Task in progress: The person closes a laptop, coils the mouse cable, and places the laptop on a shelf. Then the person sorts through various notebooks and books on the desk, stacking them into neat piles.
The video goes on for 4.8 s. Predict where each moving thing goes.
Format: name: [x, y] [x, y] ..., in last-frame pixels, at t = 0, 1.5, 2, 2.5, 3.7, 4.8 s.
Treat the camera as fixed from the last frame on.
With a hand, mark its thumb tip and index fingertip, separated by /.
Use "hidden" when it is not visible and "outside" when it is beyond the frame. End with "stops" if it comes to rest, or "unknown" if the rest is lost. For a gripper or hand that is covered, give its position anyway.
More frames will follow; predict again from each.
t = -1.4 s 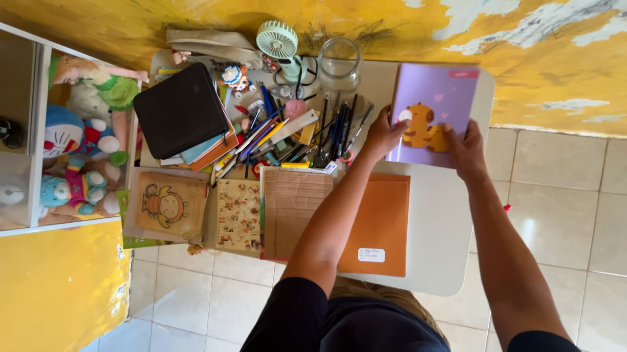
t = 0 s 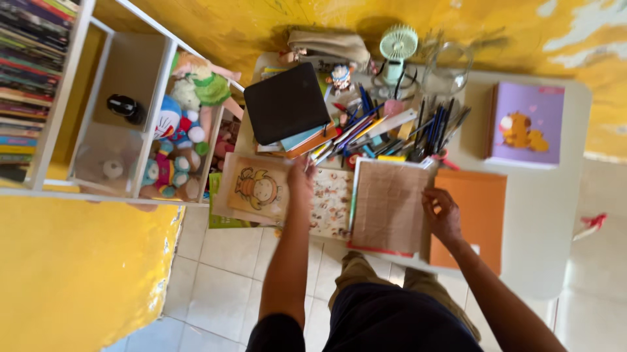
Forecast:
black zippered case: [286, 104] [379, 127] [394, 122] stops
light blue bunny notebook: [299, 139] [299, 139] [299, 139] [297, 107] [344, 143] [537, 128]
left hand: [300, 155]/[303, 155] [338, 147]/[340, 148] [315, 145]/[315, 150] [294, 134]/[279, 140] [323, 172]/[329, 171] [341, 188]/[343, 184]
right hand: [425, 197]/[425, 190] [410, 144]/[415, 131] [421, 136]/[430, 126] [416, 156]/[423, 147] [371, 168]/[369, 163] [576, 147]/[575, 146]

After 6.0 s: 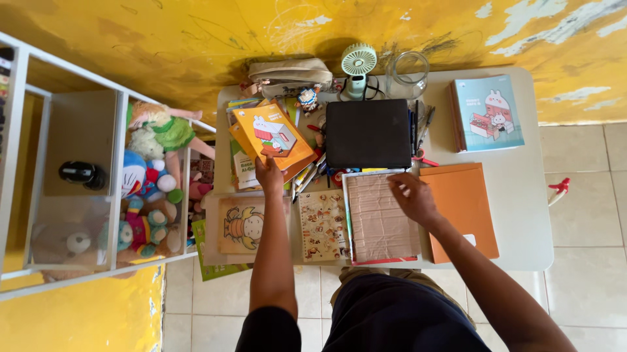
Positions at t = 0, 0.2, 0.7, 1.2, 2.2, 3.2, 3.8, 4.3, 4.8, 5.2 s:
orange bunny house notebook: [272, 138] [295, 141] [450, 125] [492, 112] [494, 117] [494, 117] hidden hidden hidden hidden
orange bunny house notebook: hidden [260, 136] [260, 136] [267, 135] [259, 136] [467, 128] [488, 116] stops
plain orange labeled notebook: [300, 166] [300, 166] [300, 166] [300, 166] [300, 166] [300, 166] [300, 166] [271, 138] [267, 141] [333, 177]
left hand: [269, 153]/[265, 151] [286, 164]/[281, 160] [305, 155]/[302, 166] [286, 162]/[261, 175] [258, 157]/[252, 166] [351, 184]/[355, 186] [290, 170]/[285, 176] [281, 162]/[257, 170] [261, 151]/[261, 151] [311, 204]/[306, 182]
right hand: [391, 185]/[389, 179] [373, 178]/[371, 167] [476, 149]/[474, 143] [521, 126]/[519, 122] [421, 184]/[421, 173] [492, 151]/[490, 145] [503, 133]/[516, 119] [451, 187]/[453, 179] [405, 210]/[404, 203] [401, 195]/[394, 182]

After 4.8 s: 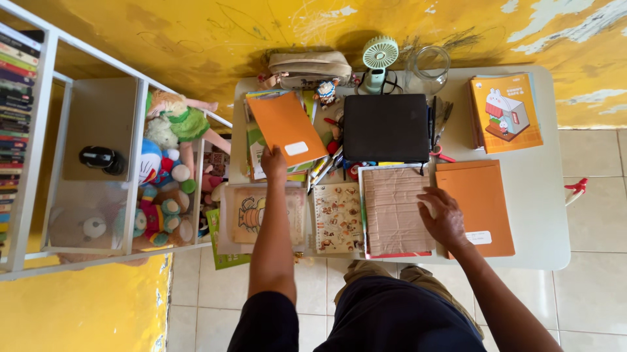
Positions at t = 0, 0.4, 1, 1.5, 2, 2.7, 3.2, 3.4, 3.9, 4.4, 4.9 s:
plain orange labeled notebook: [476, 209] [476, 209] [476, 209] [476, 209] [560, 180] hidden hidden hidden hidden hidden hidden
plain orange labeled notebook: [287, 131] [359, 164] [483, 224] [479, 216] [510, 217] [521, 209] stops
green and white Baca Tulis textbook: [257, 149] [257, 149] [257, 149] [257, 149] [257, 149] [257, 149] [257, 149] [269, 129] [273, 128] [265, 126] [367, 213]
left hand: [278, 142]/[277, 143] [330, 194]/[324, 173] [445, 240]/[439, 232] [450, 220]/[432, 203] [483, 220]/[474, 205] [381, 217]/[378, 217] [271, 165]/[252, 167] [270, 161]/[248, 164] [274, 160]/[248, 160] [251, 149]/[254, 145] [339, 237]/[336, 227]
right hand: [420, 205]/[420, 198] [418, 189]/[411, 177] [506, 227]/[506, 214] [494, 219]/[503, 216] [528, 218]/[544, 210] [426, 225]/[436, 202] [412, 213]/[426, 194] [404, 207]/[417, 191] [384, 207]/[393, 191] [372, 212]/[373, 203] [399, 206]/[393, 199]

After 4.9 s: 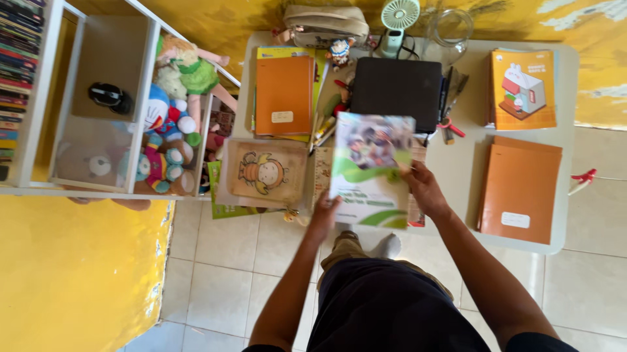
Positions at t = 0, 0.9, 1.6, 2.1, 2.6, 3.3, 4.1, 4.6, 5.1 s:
green and white Baca Tulis textbook: [372, 171] [392, 179] stops
plain orange labeled notebook: [284, 96] [284, 96] [279, 84] [354, 121] [503, 186] [526, 197] stops
plain orange labeled notebook: hidden hidden hidden [288, 96] [288, 96] [288, 96] [289, 96] [360, 125] [481, 190]
left hand: [340, 198]/[338, 190] [277, 129]/[262, 131] [272, 113]/[269, 117] [323, 156]/[325, 147] [451, 221]/[451, 215] [327, 150]/[323, 150] [279, 110]/[268, 108] [332, 151]/[330, 140] [446, 218]/[448, 208]
right hand: [404, 172]/[399, 165] [410, 179]/[430, 168] [414, 181]/[432, 168] [402, 160]/[393, 153] [534, 213]/[537, 201] [515, 193]/[526, 188] [384, 173]/[385, 167] [398, 156]/[397, 144] [508, 216]/[512, 203]

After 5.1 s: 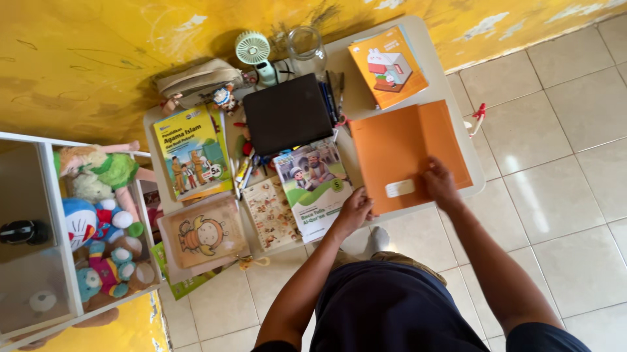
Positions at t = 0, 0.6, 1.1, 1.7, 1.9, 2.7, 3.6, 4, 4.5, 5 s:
plain orange labeled notebook: [394, 160] [423, 149] stops
yellow Agama Islam textbook: [193, 152] [193, 152] [193, 152] [190, 149] [180, 145] [314, 188] [305, 188] [305, 188] [305, 188] hidden
purple Bahasa Inggris textbook: hidden hidden hidden hidden [148, 185] [148, 185] [148, 185] [139, 152] [127, 179] [294, 199]
left hand: [373, 200]/[373, 189] [295, 190]/[294, 186] [188, 182]/[179, 191] [174, 177]/[173, 176] [163, 178]/[167, 173] [300, 226]/[292, 222] [193, 180]/[172, 190] [192, 179]/[176, 183] [172, 205]/[181, 202] [300, 237]/[296, 231]
right hand: [424, 172]/[421, 160] [426, 157]/[436, 142] [335, 179]/[332, 170] [321, 201]/[320, 194] [312, 204]/[310, 199] [339, 183]/[340, 175] [326, 186]/[330, 171] [319, 192]/[321, 178] [285, 197]/[287, 192] [336, 186]/[334, 184]

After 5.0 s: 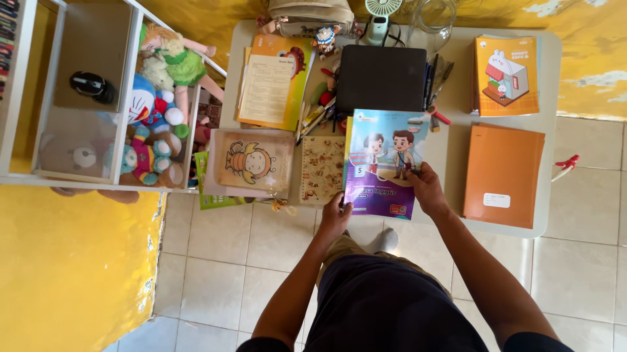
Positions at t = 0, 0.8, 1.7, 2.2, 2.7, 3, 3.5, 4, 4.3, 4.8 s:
orange drawing book with paper sheet: [275, 83] [275, 83] [273, 79] [270, 110] [378, 169] [386, 175] [382, 171] [385, 168] [385, 170] [388, 172]
left hand: [353, 204]/[350, 197] [270, 119]/[258, 123] [239, 94]/[242, 90] [229, 141]/[231, 135] [343, 204]/[339, 203] [355, 208]/[346, 210] [353, 201]/[342, 193] [352, 196]/[342, 190] [353, 192]/[343, 189] [349, 180]/[344, 177]
right hand: [408, 173]/[407, 170] [401, 173]/[421, 156] [402, 171]/[415, 158] [379, 159]/[384, 152] [407, 169]/[407, 156] [412, 174]/[420, 163] [406, 172]/[416, 163] [406, 168]/[416, 161] [411, 167]/[419, 166] [417, 171]/[425, 169]

